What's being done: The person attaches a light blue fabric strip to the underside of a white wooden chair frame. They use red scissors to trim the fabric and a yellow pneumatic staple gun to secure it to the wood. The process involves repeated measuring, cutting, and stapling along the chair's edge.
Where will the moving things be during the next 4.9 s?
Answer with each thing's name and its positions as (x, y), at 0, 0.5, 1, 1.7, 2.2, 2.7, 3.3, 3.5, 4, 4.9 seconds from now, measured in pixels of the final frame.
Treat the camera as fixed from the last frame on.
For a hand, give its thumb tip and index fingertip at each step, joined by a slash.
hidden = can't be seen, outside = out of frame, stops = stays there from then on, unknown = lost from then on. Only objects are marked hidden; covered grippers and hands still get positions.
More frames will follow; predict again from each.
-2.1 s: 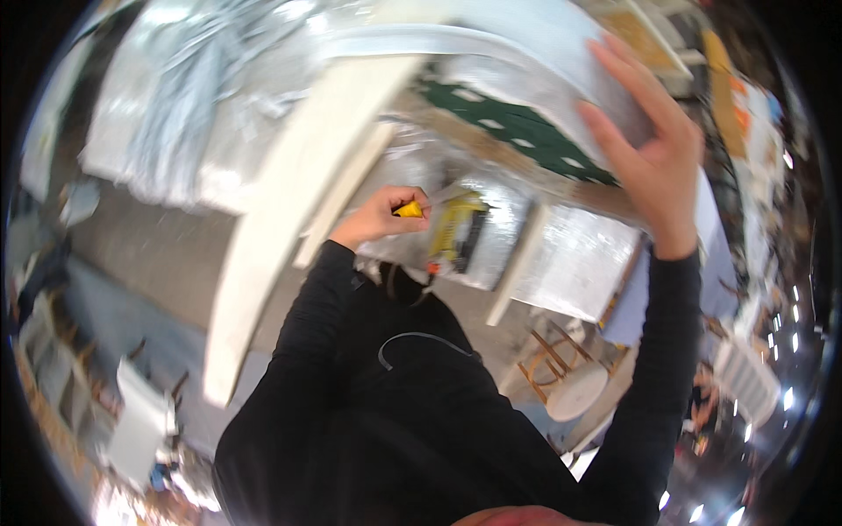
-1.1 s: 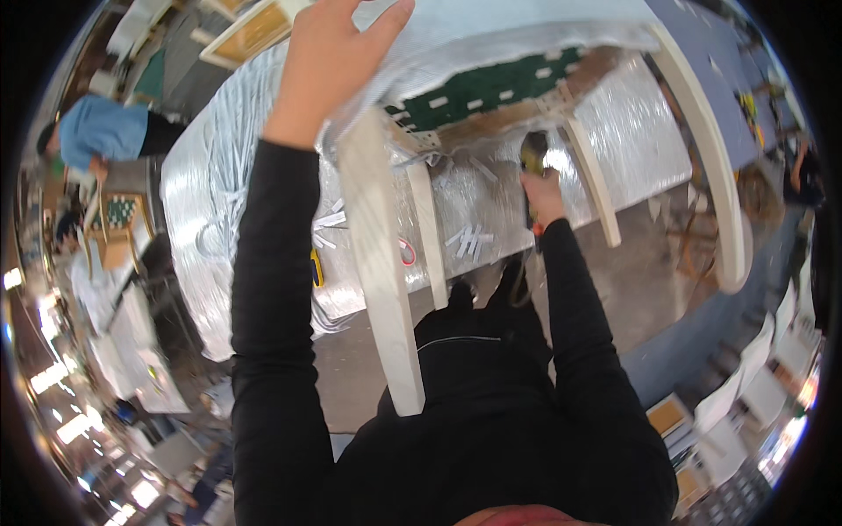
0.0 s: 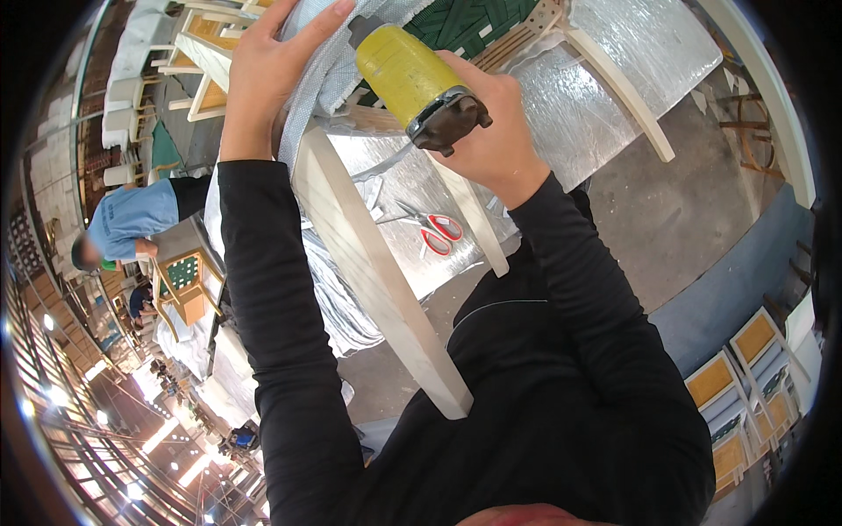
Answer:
yellow pneumatic staple gun: (414, 82) (414, 82) (398, 96) (481, 121) (677, 120) (650, 53) stops
light blue fabric piping strip: (322, 63) (319, 65) (313, 73) (328, 57) (377, 15) (377, 15) (425, 24) (421, 17) (430, 23) (433, 83)
left hand: (345, 6)/outside (343, 7)/outside (338, 18)/outside (325, 18)/(319, 7) (354, 15)/outside (324, 59)/(292, 41) (409, 53)/outside (405, 50)/outside (407, 48)/(336, 0) (281, 196)/(278, 196)
right hand: (412, 134)/(417, 60) (410, 134)/(417, 65) (399, 145)/(403, 84) (477, 154)/(471, 106) (679, 134)/(677, 116) outside unknown

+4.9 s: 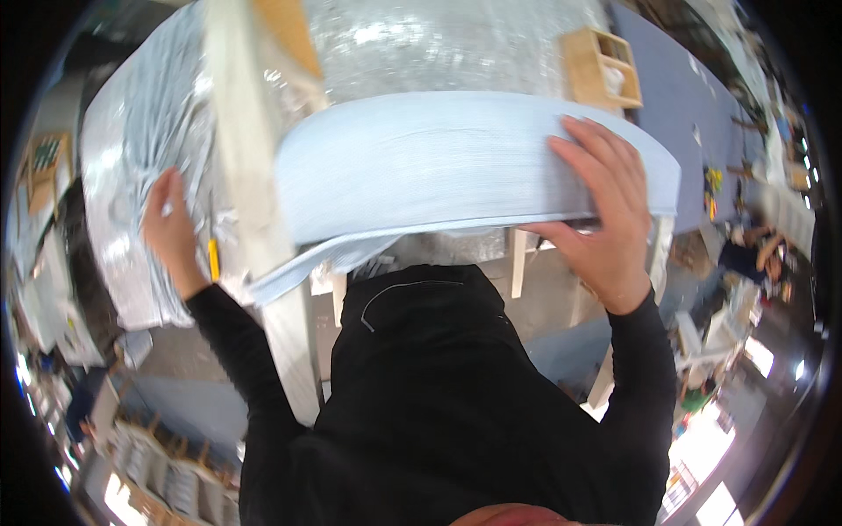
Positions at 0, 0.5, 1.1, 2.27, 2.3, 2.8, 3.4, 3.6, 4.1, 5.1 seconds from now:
red-handled scissors: hidden (269, 275) (201, 510) outside outside outside (213, 424) (223, 379) (224, 416) (221, 439)
light blue fabric piping strip: (388, 233) (388, 233) (265, 226) (301, 211) (301, 211) (309, 231) (290, 232) (302, 215) (297, 215) (288, 225)
light blue fabric offcut: hidden hidden hidden (193, 254) (194, 254) (174, 249) (200, 250) stops
left hand: (174, 178)/(170, 172) (307, 261)/(299, 267) (245, 349)/(230, 350) (337, 354)/(336, 364) (338, 353)/(338, 365) (346, 343)/(340, 355) (278, 256)/(257, 260) (293, 224)/(269, 235) (296, 224)/(266, 237) (288, 227)/(258, 240)
right hand: (536, 218)/(558, 139) (552, 177)/(563, 115) (253, 254)/(240, 231) (202, 263)/(218, 239) (202, 261)/(218, 238) (178, 270)/(196, 237) (300, 198)/(286, 189) (299, 182)/(288, 175) (303, 186)/(288, 178) (293, 194)/(287, 181)

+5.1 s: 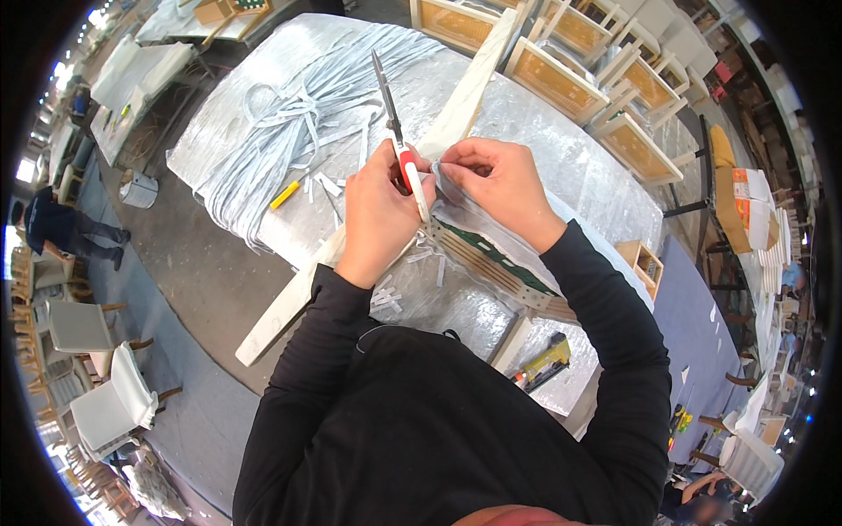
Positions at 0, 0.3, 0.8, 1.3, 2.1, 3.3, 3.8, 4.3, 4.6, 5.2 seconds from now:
red-handled scissors: (401, 150) (401, 152) (409, 150) (451, 256) (452, 255) (390, 185) (407, 263) (418, 257) (415, 264) (327, 222)
light blue fabric piping strip: (437, 176) (436, 177) (443, 170) (452, 179) (452, 169) (442, 203) (439, 193) (440, 195) (440, 196) (451, 194)
left hand: (433, 178)/(414, 169) (428, 180)/(411, 168) (420, 179)/(407, 173) (480, 284)/(479, 289) (474, 290)/(471, 283) (424, 197)/(408, 187) (407, 281)/(401, 276) (422, 277)/(421, 278) (425, 289)/(418, 286) (380, 179)/(392, 160)
right hand: (448, 169)/(448, 163) (449, 171)/(447, 165) (450, 174)/(449, 169) (454, 161)/(456, 158) (454, 161)/(456, 160) (449, 192)/(444, 183) (445, 195)/(443, 186) (450, 197)/(445, 190) (445, 202)/(443, 190) (446, 208)/(456, 192)

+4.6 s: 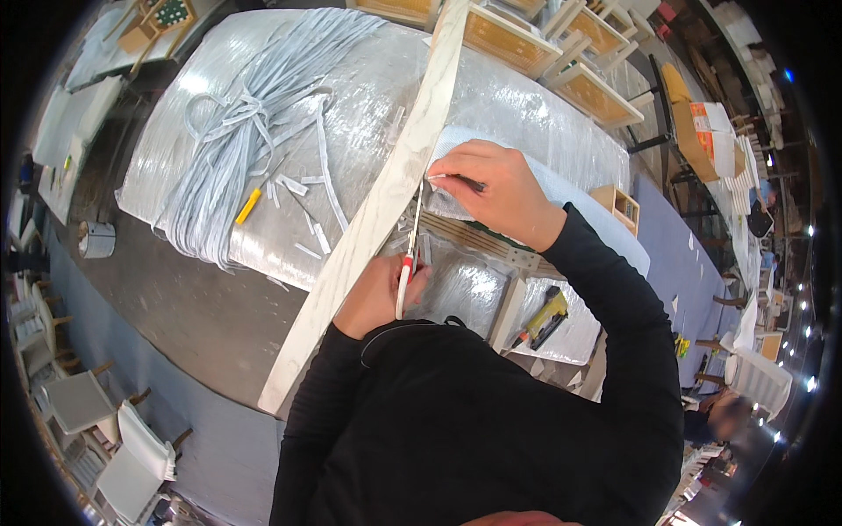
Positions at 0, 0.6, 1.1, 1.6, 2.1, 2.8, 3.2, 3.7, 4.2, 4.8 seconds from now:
red-handled scissors: (409, 252) (299, 227) stops
light blue fabric piping strip: (435, 180) (446, 177) (439, 163) (431, 160) (436, 148) (430, 151) (423, 156) (417, 165) (429, 168) (431, 172)
left hand: (429, 278)/(418, 275) (355, 171)/(364, 149) (421, 156)/(426, 148) (410, 160)/(417, 149) (410, 142)/(424, 129) (404, 126)/(398, 131) (397, 139)/(389, 133) (381, 152)/(383, 146) (434, 178)/(388, 135) (430, 172)/(395, 137)
right hand: (441, 186)/(437, 173) (441, 192)/(451, 174) (443, 182)/(448, 162) (435, 172)/(442, 160) (427, 161)/(434, 154) (412, 155)/(425, 149) (413, 163)/(419, 156) (416, 176)/(415, 171) (441, 167)/(438, 161) (438, 171)/(436, 165)

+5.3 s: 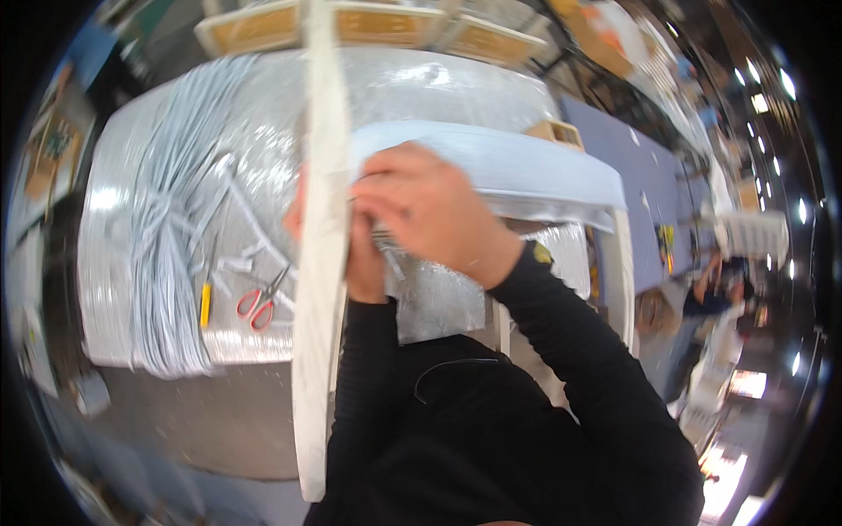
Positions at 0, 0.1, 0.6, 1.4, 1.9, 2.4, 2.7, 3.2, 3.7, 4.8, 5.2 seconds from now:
yellow pneumatic staple gun: (541, 254) (541, 254) (529, 265) (523, 261) (520, 267) (422, 241) (417, 244) (410, 288) (412, 317) (419, 323) (419, 323)
light blue fabric piping strip: (359, 201) (360, 200) (366, 182) (385, 186) (396, 176) (399, 180) (409, 182) (420, 226) stops
left hand: (356, 208)/(321, 194) (346, 209)/(322, 195) (288, 187)/(271, 163) (321, 194)/(294, 182) (364, 184)/(313, 164) (367, 190)/(313, 163) (363, 197)/(334, 169) (349, 261)/(335, 237) (330, 226)/(351, 151) (339, 233)/(361, 151) (341, 234)/(363, 150)
right hand: (373, 206)/(361, 195) (399, 251)/(380, 230) (509, 294)/(520, 284) (509, 276)/(523, 260) (510, 291)/(515, 275) (384, 253)/(408, 228) (375, 258)/(403, 232) (378, 303)/(415, 270) (365, 322)/(386, 283) (363, 342)/(391, 289) (367, 340)/(390, 290)

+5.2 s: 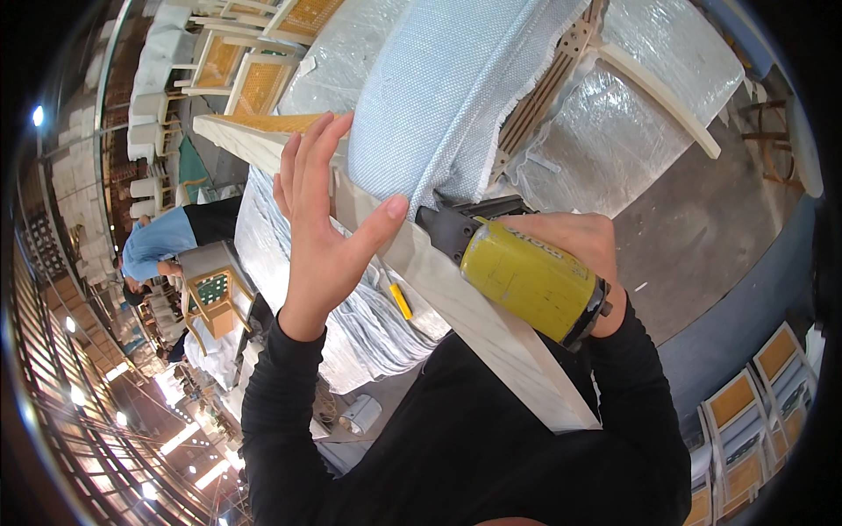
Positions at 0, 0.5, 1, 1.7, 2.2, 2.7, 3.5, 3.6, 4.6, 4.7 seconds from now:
yellow pneumatic staple gun: (522, 274) (518, 275) (519, 279) (513, 281) (515, 287) (510, 283) (496, 272) (501, 271) (486, 256) (493, 252)
left hand: (402, 208)/(349, 121) (394, 209)/(348, 122) (397, 210)/(347, 116) (397, 210)/(349, 118) (400, 225)/(345, 118) (397, 219)/(341, 118) (403, 170)/(342, 97) (401, 169)/(339, 97) (389, 164)/(336, 96) (389, 169)/(334, 98)
right hand: (500, 297)/(499, 224) (499, 303)/(492, 225) (498, 305)/(492, 229) (501, 311)/(487, 229) (508, 308)/(496, 228) (505, 307)/(489, 228) (494, 295)/(489, 235) (495, 294)/(493, 233) (491, 276)/(493, 215) (490, 277)/(492, 216)

